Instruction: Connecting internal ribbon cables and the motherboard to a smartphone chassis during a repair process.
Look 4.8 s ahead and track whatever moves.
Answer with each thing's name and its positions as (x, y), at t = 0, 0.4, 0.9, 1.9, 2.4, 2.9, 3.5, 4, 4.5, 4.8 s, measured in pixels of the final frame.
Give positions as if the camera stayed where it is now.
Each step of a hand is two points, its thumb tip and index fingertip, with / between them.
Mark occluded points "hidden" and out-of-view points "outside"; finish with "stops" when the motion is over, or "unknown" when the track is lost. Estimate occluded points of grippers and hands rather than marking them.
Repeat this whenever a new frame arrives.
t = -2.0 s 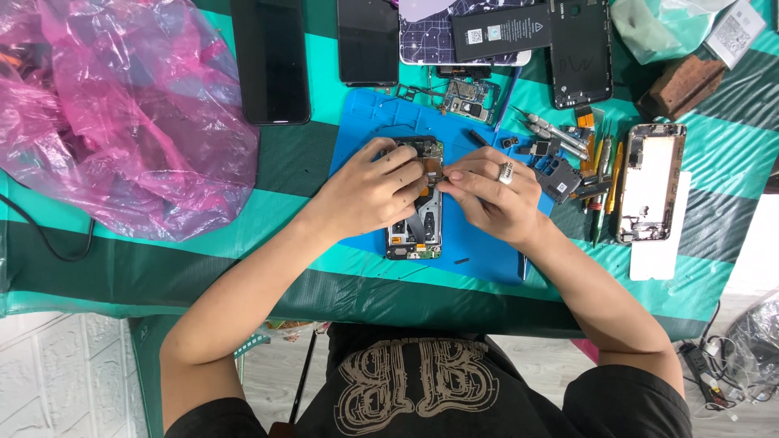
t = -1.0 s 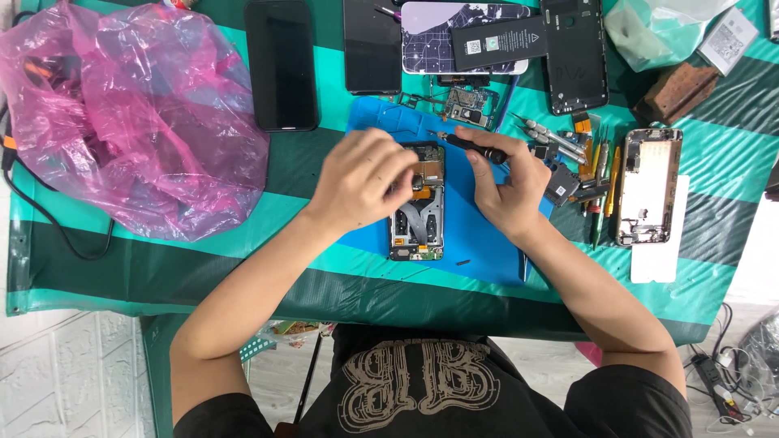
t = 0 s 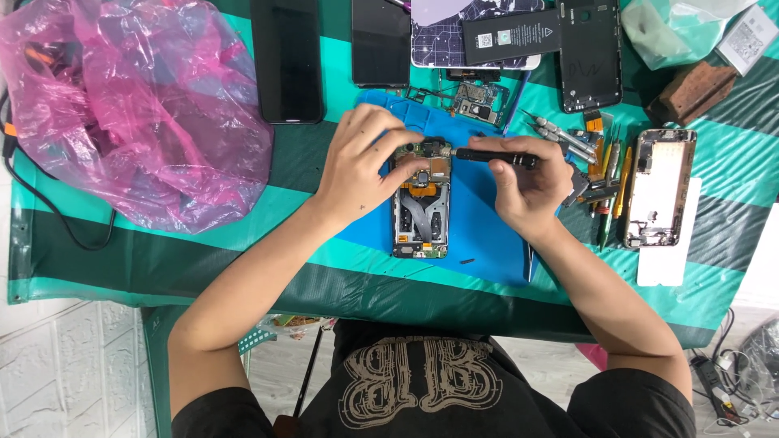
black precision screwdriver: (492, 156) (486, 160) (482, 162) (474, 171) (469, 176) (481, 168) (502, 157) (467, 176) (454, 184) (452, 184)
left hand: (427, 154)/(418, 142) (428, 152)/(419, 153) (429, 154)/(415, 158) (424, 153)/(411, 160) (423, 153)/(410, 160) (430, 154)/(421, 157) (438, 176)/(424, 174) stops
right hand: (496, 157)/(504, 148) (488, 160)/(495, 150) (486, 163)/(494, 153) (475, 173)/(480, 158) (461, 181)/(476, 171) (475, 168)/(485, 161) (515, 156)/(529, 137) (474, 181)/(487, 168) (459, 193)/(468, 189) (460, 192)/(467, 187)

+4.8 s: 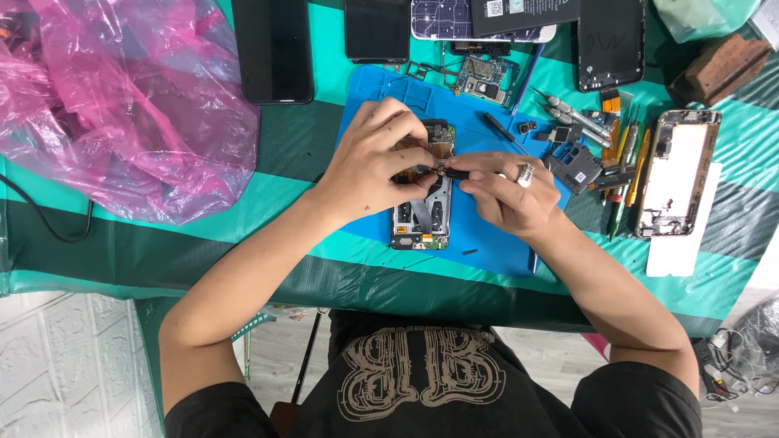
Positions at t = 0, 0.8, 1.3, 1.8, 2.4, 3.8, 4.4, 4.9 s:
black precision screwdriver: (456, 174) (442, 170) (436, 175) (435, 177) hidden (439, 174) stops
right hand: (465, 183)/(473, 179) (436, 178)/(442, 158) (433, 177)/(428, 160) (437, 193)/(435, 172) (443, 185)/(433, 175) (439, 182)/(439, 161) (434, 182)/(443, 169) (434, 186)/(441, 173)

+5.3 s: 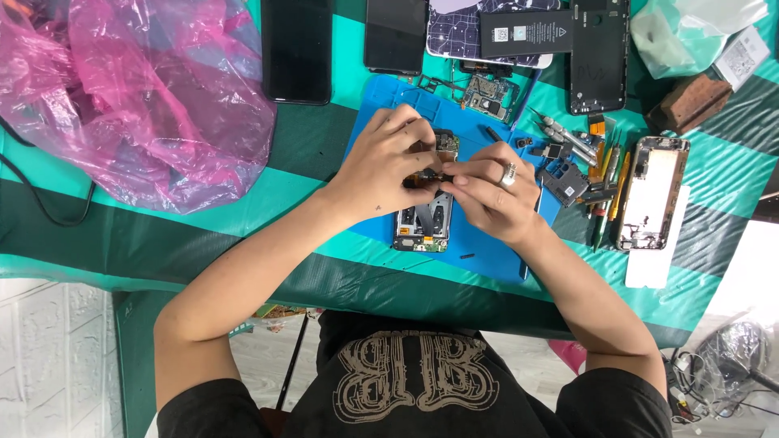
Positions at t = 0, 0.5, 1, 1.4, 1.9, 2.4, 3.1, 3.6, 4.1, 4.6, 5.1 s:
black precision screwdriver: (446, 179) (447, 179) (469, 164) (484, 153) (492, 149) (484, 152) (470, 164) (458, 171) (497, 149) (479, 160) (478, 166)
right hand: (443, 181)/(448, 179) (451, 179)/(447, 171) (445, 180)/(441, 179) (477, 161)/(507, 123) (485, 152)/(511, 117) (478, 154)/(503, 123) (467, 169)/(482, 147) (450, 177)/(468, 157) (480, 153)/(524, 114) (460, 162)/(493, 134) (462, 168)/(497, 143)

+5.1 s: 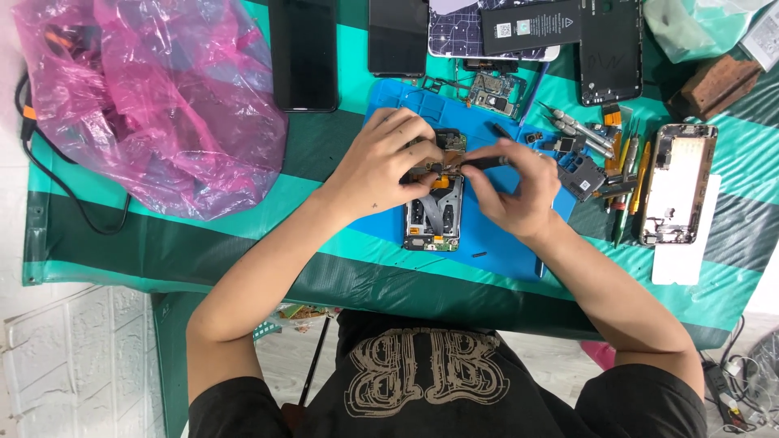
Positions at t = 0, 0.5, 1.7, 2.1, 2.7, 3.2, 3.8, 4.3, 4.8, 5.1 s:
black precision screwdriver: (482, 163) (494, 133) (515, 127) (502, 151) (498, 210) (509, 230) stops
black plastic motherboard cover: (581, 176) (581, 176) (581, 176) (581, 176) hidden hidden (587, 168) (576, 168) (540, 149) (498, 165)
left hand: (436, 166)/(433, 162) (437, 168)/(433, 164) (440, 170)/(438, 159) (443, 169)/(439, 160) (435, 172)/(431, 168) (438, 165)/(438, 158) (435, 155)/(445, 139) (418, 207)/(417, 140) (405, 232)/(427, 130) (402, 228)/(423, 138)
right hand: (466, 166)/(499, 139) (470, 146)/(501, 108) (502, 127)/(535, 83) (484, 147)/(495, 115) (481, 170)/(482, 144) (502, 171)/(512, 134) (577, 176)/(591, 149) (578, 179)/(594, 159) (539, 171)/(542, 146) (505, 179)/(494, 179)

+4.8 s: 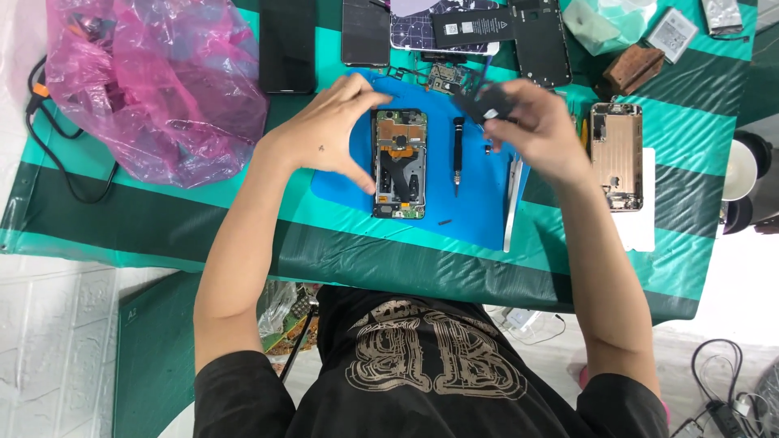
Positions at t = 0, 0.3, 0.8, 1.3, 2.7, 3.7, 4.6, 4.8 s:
open phone chassis with ribbon cables: (399, 164) (399, 165) (399, 164) (400, 163) (410, 153) (414, 148) (387, 151) (386, 153)
black plastic motherboard cover: (483, 103) (450, 120) (440, 138) (445, 125) (536, 69) hidden (591, 104) (591, 104)
left hand: (373, 195)/(389, 102) (370, 195)/(386, 110) (372, 193)/(385, 108) (374, 190)/(384, 113) (385, 159)/(411, 85) (376, 154)/(404, 90) (362, 142)/(386, 87) (362, 143)/(388, 92)
right hand: (486, 124)/(485, 102) (457, 133)/(448, 135) (453, 135)/(447, 148) (457, 124)/(455, 138) (555, 84)/(555, 57) (622, 90)/(613, 61) (512, 95)/(510, 77) (464, 114)/(466, 88)

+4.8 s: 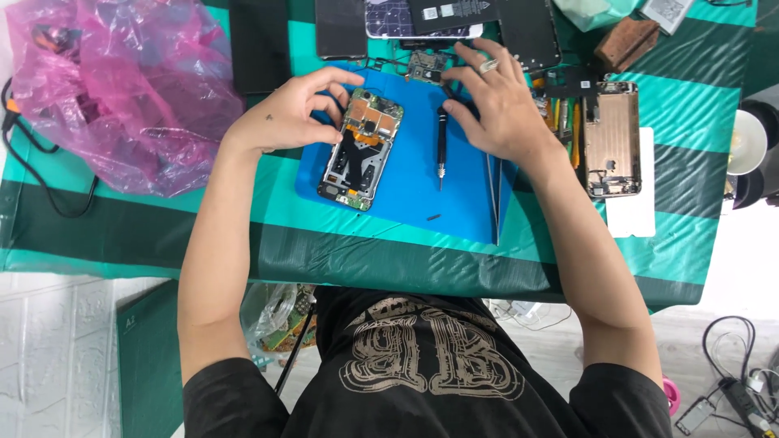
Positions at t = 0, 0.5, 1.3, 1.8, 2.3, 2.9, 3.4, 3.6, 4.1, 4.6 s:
open phone chassis with ribbon cables: (360, 150) (353, 152) (359, 152) (354, 176) stops
black plastic motherboard cover: (572, 83) (572, 83) (572, 83) (571, 90) (573, 84) (585, 48) (486, 98) (488, 100) (489, 99) (451, 125)
phone motherboard with metal shields: (426, 67) (440, 71) (469, 115) (465, 115) (469, 113) (470, 82) (439, 80) (436, 82) (441, 88) (427, 127)
left hand: (340, 139)/(364, 83) (340, 139)/(363, 85) (342, 139)/(365, 87) (358, 101)/(361, 78) (438, 134)/(462, 107) (456, 82)/(461, 88) (420, 95)/(425, 94) (413, 89)/(415, 97) (425, 105)/(423, 84) (430, 125)/(453, 108)
right hand: (446, 102)/(446, 75) (463, 76)/(458, 72) (509, 98)/(476, 77) (572, 88)/(544, 80) (570, 97)/(569, 71) (578, 50)/(577, 28) (497, 104)/(508, 119) (476, 111)/(500, 115) (477, 105)/(492, 59) (444, 134)/(439, 101)

